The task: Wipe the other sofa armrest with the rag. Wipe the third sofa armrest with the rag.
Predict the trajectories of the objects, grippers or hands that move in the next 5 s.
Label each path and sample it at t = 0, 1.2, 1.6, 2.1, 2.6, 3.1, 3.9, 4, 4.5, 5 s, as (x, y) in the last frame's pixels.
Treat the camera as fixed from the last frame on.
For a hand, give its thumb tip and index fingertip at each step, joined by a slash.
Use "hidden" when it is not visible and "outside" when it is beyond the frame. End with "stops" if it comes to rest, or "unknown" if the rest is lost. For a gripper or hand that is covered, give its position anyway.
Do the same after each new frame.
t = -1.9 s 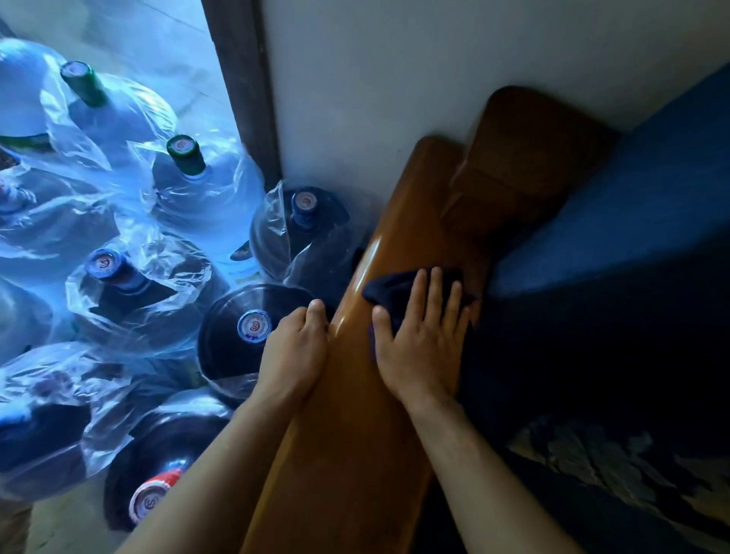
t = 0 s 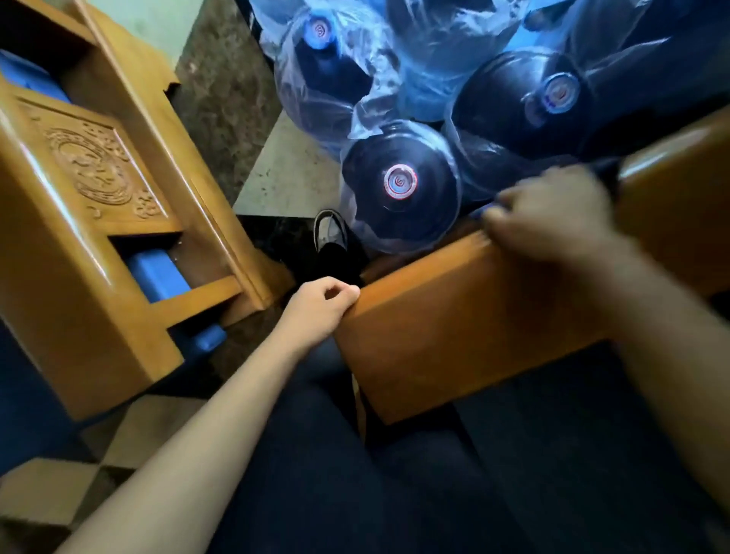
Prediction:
dark blue rag: (570, 180) (591, 309) (409, 295) (411, 396) outside outside outside outside outside outside
left hand: (357, 291)/(360, 299) (526, 224)/(502, 229) (427, 248)/(409, 263) (343, 339)/(314, 357) outside outside outside outside outside outside
right hand: (464, 205)/(487, 211) (544, 305)/(599, 303) (353, 289)/(375, 267) (379, 442)/(412, 401) outside outside outside outside outside outside

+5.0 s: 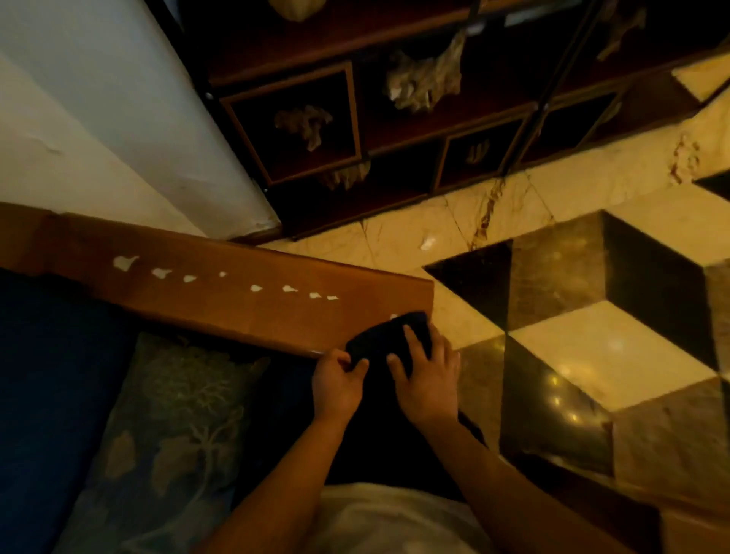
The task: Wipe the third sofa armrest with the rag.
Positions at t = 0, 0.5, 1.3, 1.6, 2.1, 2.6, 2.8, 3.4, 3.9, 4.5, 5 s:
dark blue rag: (388, 343) (396, 298) (376, 331) (301, 329) (301, 332) (267, 273) (213, 256) (189, 300) (131, 257) (130, 250) (134, 249)
left hand: (365, 360)/(353, 366) (355, 348)/(350, 373) (260, 332)/(283, 333) (219, 331)/(254, 329) (232, 336)/(270, 339) (236, 346)/(248, 339) (211, 341)/(222, 334) (172, 354)/(204, 344) (158, 319)/(158, 324) (170, 310)/(175, 308) (162, 270)/(161, 268)
right hand: (393, 354)/(411, 327) (380, 297)/(407, 276) (352, 359)/(361, 321) (295, 363)/(269, 329) (305, 362)/(283, 328) (255, 276)/(266, 242) (196, 252)/(220, 237) (184, 341)/(164, 302) (117, 278)/(117, 255) (110, 280)/(115, 251) (105, 244)/(100, 220)

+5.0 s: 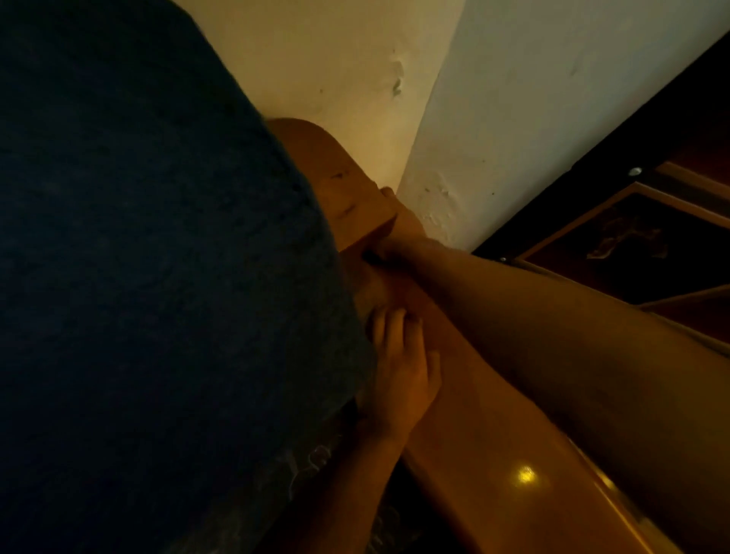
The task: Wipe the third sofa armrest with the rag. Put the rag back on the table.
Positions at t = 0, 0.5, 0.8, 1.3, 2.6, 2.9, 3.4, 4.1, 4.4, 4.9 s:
dark blue rag: (374, 256) (376, 221) (546, 447) (501, 372) outside outside outside hidden hidden hidden
left hand: (426, 351)/(408, 328) (416, 343)/(405, 335) (419, 339)/(411, 334) (397, 377)/(386, 358) outside/(538, 536) outside outside unknown
right hand: (355, 229)/(366, 193) (366, 209)/(373, 228) (548, 432)/(543, 425) (499, 363)/(501, 346) outside/(571, 551) outside outside unknown

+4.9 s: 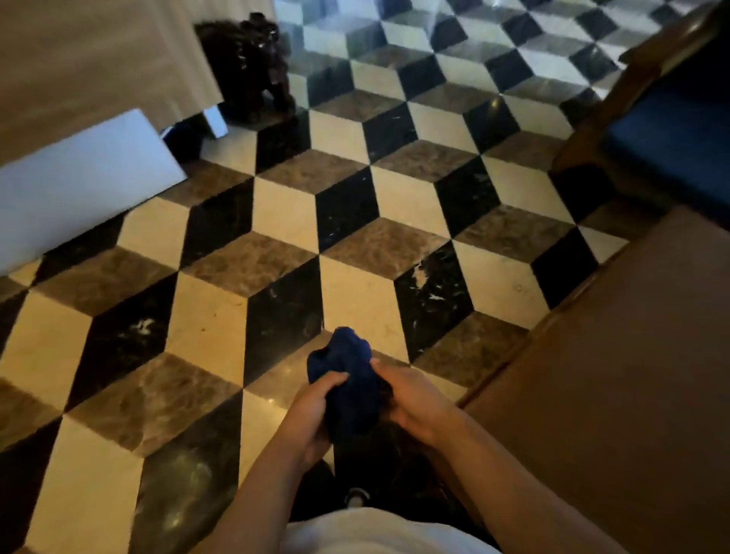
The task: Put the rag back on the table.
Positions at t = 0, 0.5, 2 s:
dark blue rag: (347, 383) (446, 197) (729, 221)
left hand: (350, 369)/(356, 367) (446, 185)/(451, 201) (711, 207)/(709, 214)
right hand: (373, 355)/(359, 361) (483, 195)/(475, 202) (706, 218)/(713, 219)

